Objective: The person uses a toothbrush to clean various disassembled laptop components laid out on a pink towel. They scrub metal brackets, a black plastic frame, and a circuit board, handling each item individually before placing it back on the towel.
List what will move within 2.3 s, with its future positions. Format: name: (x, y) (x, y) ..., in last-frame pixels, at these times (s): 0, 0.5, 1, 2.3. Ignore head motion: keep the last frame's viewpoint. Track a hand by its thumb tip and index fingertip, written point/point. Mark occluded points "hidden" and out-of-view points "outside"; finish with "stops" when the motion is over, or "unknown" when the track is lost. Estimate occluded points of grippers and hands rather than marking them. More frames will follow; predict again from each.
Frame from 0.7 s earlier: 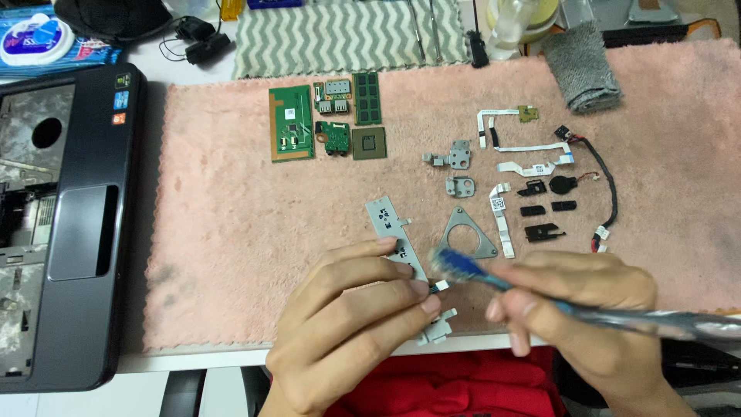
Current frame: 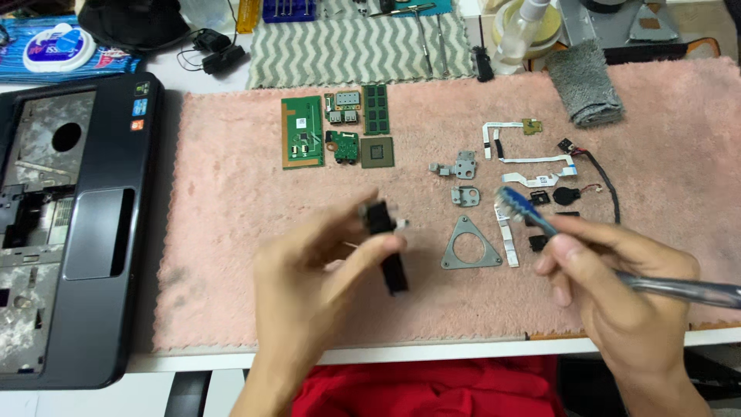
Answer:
blue and silver toothbrush: (614, 275) (600, 267) (593, 264) (594, 223)
black touchpad button bar with metal backing: (387, 248) (409, 229) stops
left hand: (395, 242)/(375, 194) (413, 210)/(394, 164) (358, 200)/(338, 187) (329, 165)/(332, 118)
right hand: (558, 244)/(552, 214) (541, 236)/(536, 211) (534, 233)/(532, 208) (530, 193)/(526, 168)

